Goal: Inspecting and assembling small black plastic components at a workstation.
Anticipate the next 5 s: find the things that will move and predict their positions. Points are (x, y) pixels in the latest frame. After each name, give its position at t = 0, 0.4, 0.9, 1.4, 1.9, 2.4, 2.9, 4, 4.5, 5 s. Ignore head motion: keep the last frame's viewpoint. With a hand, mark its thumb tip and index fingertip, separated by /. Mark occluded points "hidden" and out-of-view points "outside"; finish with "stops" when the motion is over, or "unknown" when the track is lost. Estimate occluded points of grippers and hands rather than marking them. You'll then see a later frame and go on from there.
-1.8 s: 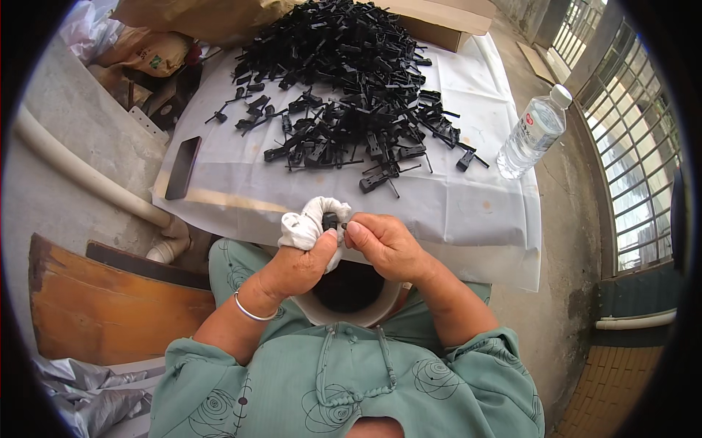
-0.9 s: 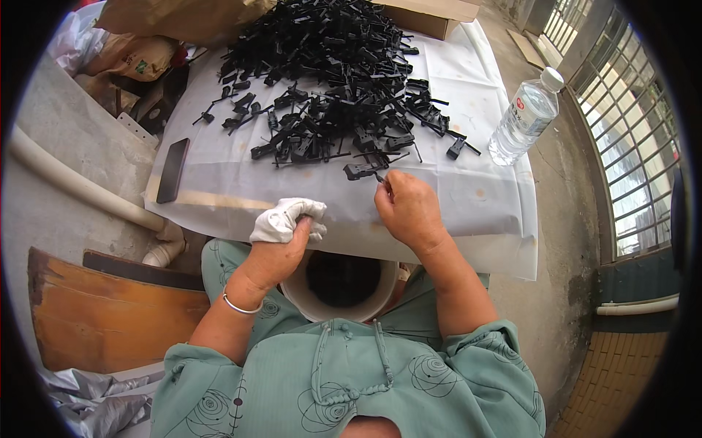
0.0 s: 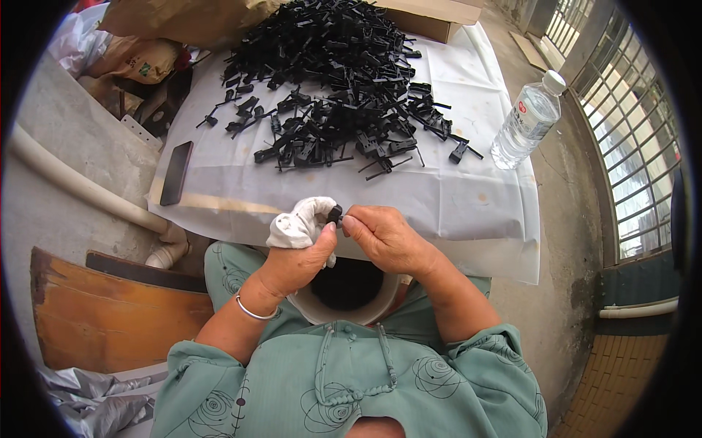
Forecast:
small trimming knife: (343, 220) (350, 220) (358, 220) (366, 200) (373, 183) hidden hidden hidden (358, 213) hidden
black plastic part: hidden hidden hidden hidden (359, 167) (362, 180) (334, 174) (340, 207) (320, 207) (318, 215)
black plastic part: hidden hidden hidden hidden hidden (360, 161) (357, 243) (308, 175) stops
left hand: (334, 229)/(336, 211) (330, 226)/(324, 203) (330, 232)/(339, 210) (329, 232)/(333, 214) (319, 225)/(329, 217) (339, 202)/(344, 177) (338, 171)/(332, 169) (342, 220)/(336, 199) (321, 211)/(328, 190) (324, 224)/(329, 209)
right hand: (344, 218)/(352, 228) (336, 223)/(338, 233) (338, 228)/(345, 225) (330, 224)/(339, 234) (376, 182)/(380, 178) (375, 191)/(378, 184) (363, 200)/(359, 183) (343, 210)/(348, 224) (343, 218)/(344, 208) (327, 216)/(336, 222)

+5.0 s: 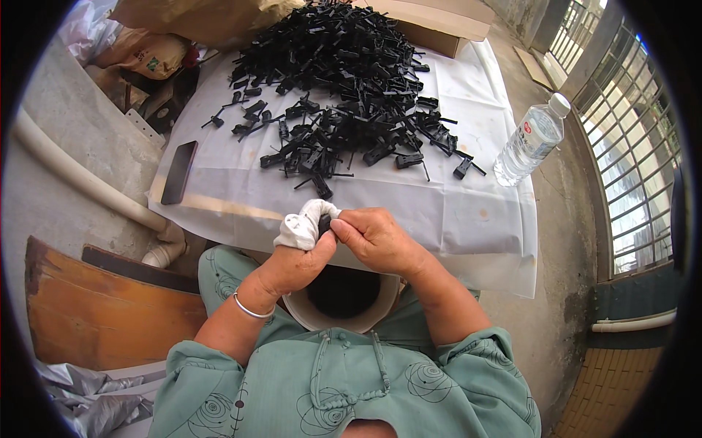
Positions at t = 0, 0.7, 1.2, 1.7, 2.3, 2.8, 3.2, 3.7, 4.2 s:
small trimming knife: hidden hidden hidden (377, 224) (371, 231) (365, 244) hidden hidden hidden
black plastic part: (322, 188) (323, 189) (339, 211) (359, 239) (344, 218) (351, 244) (345, 246) hidden hidden
left hand: (330, 233)/(336, 218) (311, 199)/(319, 183) (340, 197)/(339, 178) (349, 239)/(354, 214) (337, 225)/(338, 193) (338, 254)/(348, 231) (336, 254)/(343, 235) (341, 287)/(348, 279) (374, 316)/(381, 309)
right hand: (334, 225)/(342, 231) (332, 199)/(347, 189) (335, 221)/(341, 203) (355, 227)/(368, 231) (359, 235)/(360, 234) (349, 250)/(361, 250) (341, 251)/(349, 257) (382, 223)/(394, 235) (387, 226)/(390, 233)

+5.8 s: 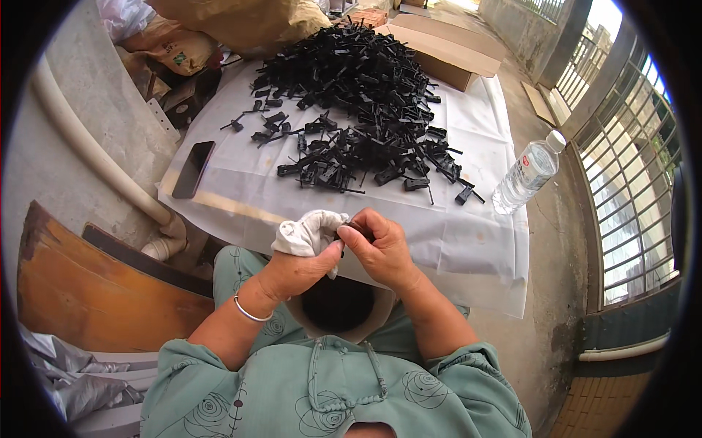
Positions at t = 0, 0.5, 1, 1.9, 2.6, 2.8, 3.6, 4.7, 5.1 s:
small trimming knife: (358, 229) (356, 233) (354, 237) (351, 210) hidden hidden hidden (362, 242) (336, 229)
black plastic part: (339, 238) (327, 238) (322, 231) (316, 237) hidden hidden hidden hidden hidden
black plastic part: hidden hidden hidden hidden (343, 229) (338, 226) (332, 229) (316, 225) (318, 233)
left hand: (338, 244)/(343, 221) (334, 247)/(333, 224) (322, 232)/(328, 212) (316, 237)/(324, 215) (338, 225)/(338, 210) (337, 238)/(336, 223) (331, 239)/(332, 214) (314, 233)/(324, 204) (323, 247)/(332, 230)
right hand: (343, 227)/(352, 231) (332, 235)/(339, 247) (334, 241)/(339, 237) (339, 213)/(349, 222) (357, 243)/(363, 241) (343, 251)/(344, 248) (336, 230)/(344, 245) (345, 248)/(346, 242) (334, 235)/(341, 240)

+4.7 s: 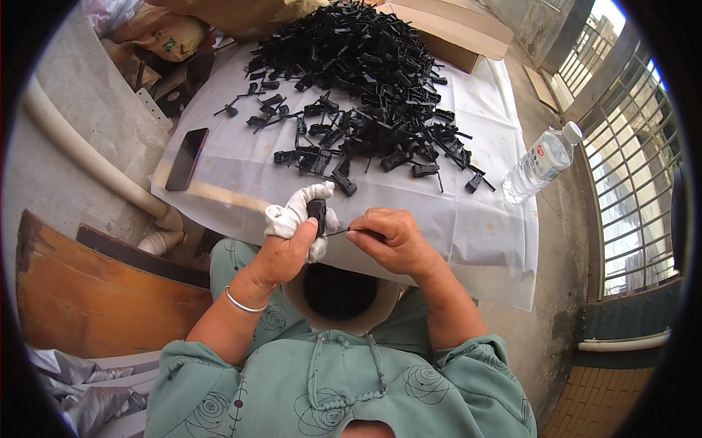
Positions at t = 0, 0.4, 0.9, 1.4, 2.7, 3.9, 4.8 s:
small trimming knife: (366, 232) (339, 219) (350, 203) hidden hidden hidden hidden
black plastic part: (317, 215) (319, 223) (322, 250) hidden hidden hidden hidden
black plastic part: (344, 183) (344, 183) (344, 183) (328, 228) (335, 224) (326, 221) hidden
left hand: (315, 224)/(325, 192) (325, 238)/(334, 220) (329, 253)/(331, 226) (320, 216)/(330, 214) (337, 233)/(339, 210) (328, 232)/(337, 214) (338, 252)/(341, 233)
right hand: (348, 239)/(349, 232) (337, 226)/(344, 231) (340, 209)/(354, 211) (346, 230)/(339, 212) (339, 222)/(347, 236) (337, 229)/(345, 235) (365, 157)/(367, 153)

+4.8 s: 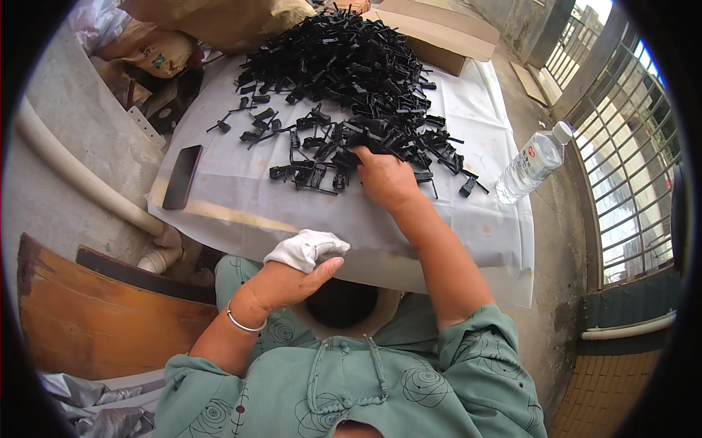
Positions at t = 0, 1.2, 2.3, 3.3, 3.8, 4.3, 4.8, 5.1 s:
small trimming knife: hidden (362, 246) (379, 243) (369, 245) (373, 224) (377, 204) (376, 221) (375, 232)
black plastic part: hidden (345, 226) (331, 224) (345, 247) (343, 241) hidden hidden hidden
black plastic part: hidden hidden hidden (369, 207) (369, 207) (378, 201) (350, 231) (354, 232)
left hand: (339, 263)/(341, 244) (342, 234)/(345, 216) (339, 233)/(339, 209) (351, 261)/(356, 238) (345, 252)/(350, 234) (342, 249)/(344, 233) (347, 236)/(352, 222) (352, 248)/(354, 232)
right hand: (360, 168)/(362, 163) (344, 248)/(353, 248) (360, 247)/(359, 236) (350, 249)/(361, 247) (346, 246)/(354, 253) (369, 210)/(367, 193) (356, 250)/(355, 232) (358, 232)/(368, 236)

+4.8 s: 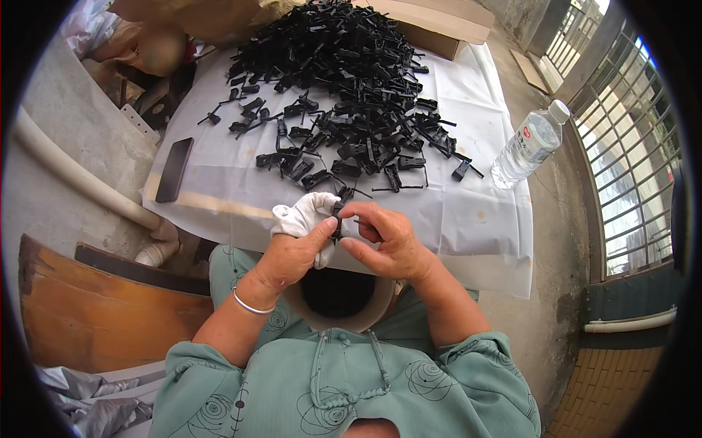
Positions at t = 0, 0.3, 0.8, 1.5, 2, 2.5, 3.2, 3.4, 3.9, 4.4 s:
small trimming knife: (365, 208) (364, 219) (361, 225) (356, 234) (341, 232) (327, 230) (345, 227) (351, 225) (365, 222) hidden
black plastic part: (337, 218) (342, 219) (336, 222) (313, 208) (326, 227) (319, 261) hidden hidden hidden hidden
black plastic part: (344, 195) (344, 195) (344, 195) (344, 195) (344, 195) (344, 195) (341, 247) (336, 229) (345, 220) (333, 219)
left hand: (335, 223)/(340, 208) (341, 235)/(343, 218) (335, 235)/(337, 214) (322, 219)/(323, 193) (329, 238)/(337, 219) (314, 235)/(317, 223) (332, 229)/(341, 224) (339, 228)/(341, 209) (343, 235)/(344, 215) (338, 230)/(334, 207)
right hand: (343, 238)/(341, 219) (345, 219)/(357, 223) (340, 227)/(345, 241) (342, 236)/(341, 223) (334, 231)/(343, 238) (323, 237)/(326, 216) (345, 236)/(338, 234) (341, 245)/(343, 231) (349, 222)/(357, 223) (349, 226)/(354, 233)

